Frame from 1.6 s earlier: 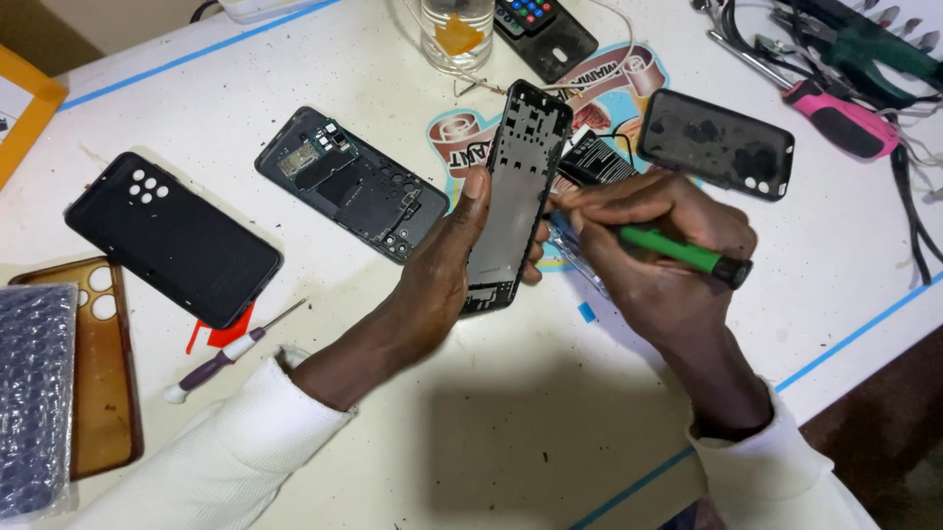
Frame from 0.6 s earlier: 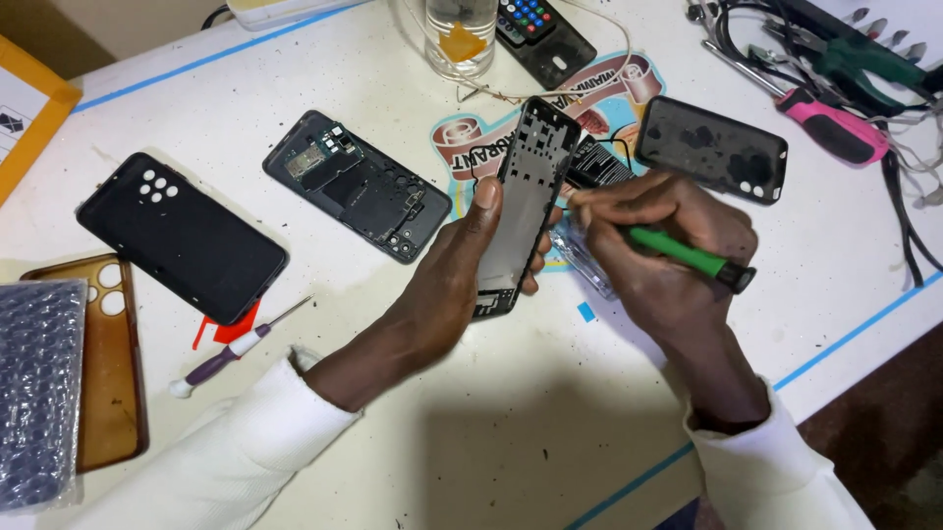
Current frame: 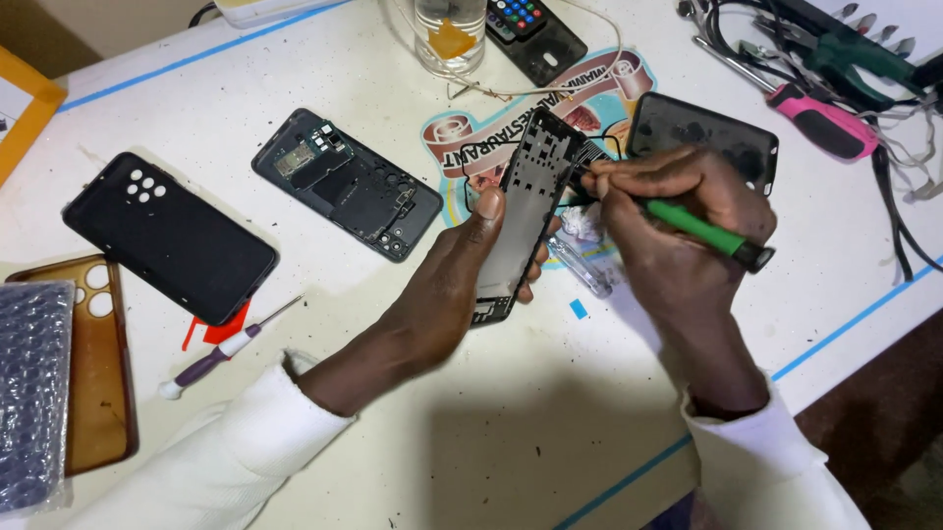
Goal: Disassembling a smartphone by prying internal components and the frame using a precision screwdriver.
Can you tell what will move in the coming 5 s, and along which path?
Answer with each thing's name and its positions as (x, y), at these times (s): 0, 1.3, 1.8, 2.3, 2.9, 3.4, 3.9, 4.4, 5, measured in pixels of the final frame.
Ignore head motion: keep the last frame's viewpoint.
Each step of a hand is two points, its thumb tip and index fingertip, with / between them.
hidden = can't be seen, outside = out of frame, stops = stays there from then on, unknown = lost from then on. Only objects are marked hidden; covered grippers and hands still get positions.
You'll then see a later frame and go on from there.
black and silver phone frame: (522, 216) (516, 211) (543, 225) (526, 225) (519, 230) (522, 232) (539, 235) (528, 229) (533, 237)
green precision screwdriver: (684, 221) (679, 224) (642, 242) (656, 236) (696, 202) (694, 214) (708, 205) (646, 260) (624, 259)
left hand: (490, 193)/(559, 229) (467, 182)/(555, 221) (511, 222)/(569, 236) (482, 195)/(559, 239) (473, 186)/(563, 225) (483, 184)/(565, 224) (508, 211)/(567, 261) (486, 198)/(567, 240) (497, 217)/(564, 258)
right hand: (596, 173)/(626, 191) (610, 193)/(610, 172) (601, 196)/(592, 205) (578, 203)/(584, 193) (619, 173)/(625, 160) (614, 169)/(644, 183) (633, 182)/(637, 187) (640, 176)/(614, 153) (573, 216)/(580, 207)

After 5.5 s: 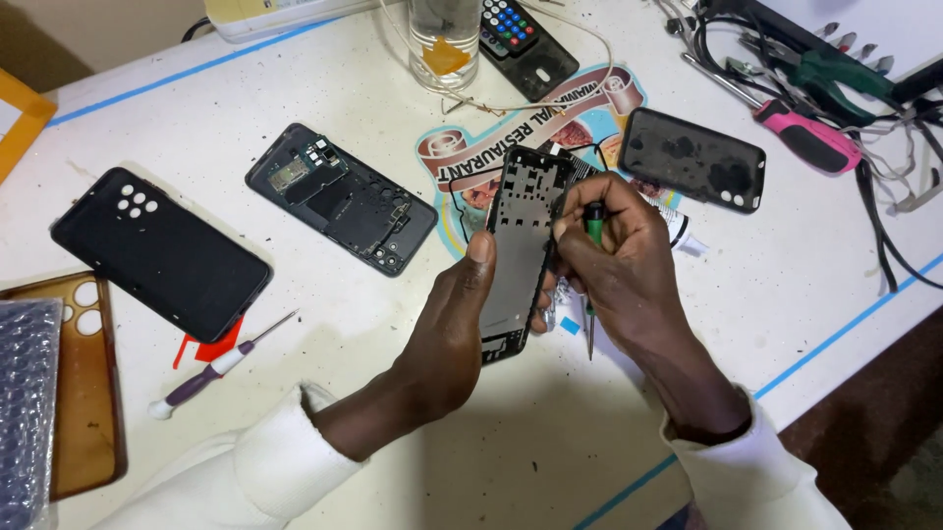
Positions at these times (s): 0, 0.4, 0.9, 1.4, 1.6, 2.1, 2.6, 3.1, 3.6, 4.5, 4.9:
black and silver phone frame: (519, 253) (527, 259) (520, 253) (513, 252) (506, 244) (509, 244) (498, 286) (489, 283) (491, 294) (494, 300) (498, 301)
green precision screwdriver: (592, 268) (597, 276) (603, 271) (602, 272) (599, 283) (601, 279) (612, 271) (586, 281) (580, 283) (581, 290) (585, 288)
left hand: (480, 235)/(554, 282) (491, 242)/(568, 267) (479, 233)/(557, 274) (469, 223)/(555, 257) (456, 218)/(545, 263) (462, 217)/(549, 255) (516, 249)/(520, 211) (533, 275)/(502, 197) (531, 291)/(521, 237) (515, 311)/(541, 229) (522, 315)/(538, 250)
right hand: (554, 224)/(565, 222) (584, 183)/(576, 235) (570, 197)/(566, 227) (567, 194)/(569, 226) (532, 254)/(550, 225) (545, 230)/(557, 228) (536, 236)/(544, 207) (539, 235)/(539, 250) (531, 218)/(551, 266) (536, 216)/(559, 266) (541, 204)/(572, 265)

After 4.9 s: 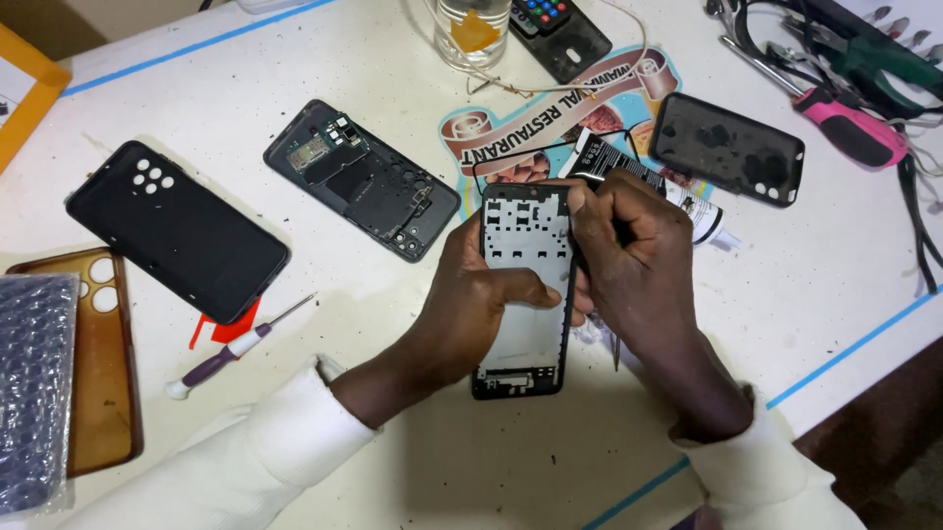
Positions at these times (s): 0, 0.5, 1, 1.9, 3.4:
left hand: (550, 305)/(567, 239) (541, 292)/(551, 240) (540, 299)/(562, 227) (517, 291)/(522, 247) (521, 296)/(548, 196)
right hand: (575, 190)/(604, 255) (564, 206)/(581, 253) (567, 197)/(583, 257) (555, 236)/(565, 247) (560, 222)/(579, 251)

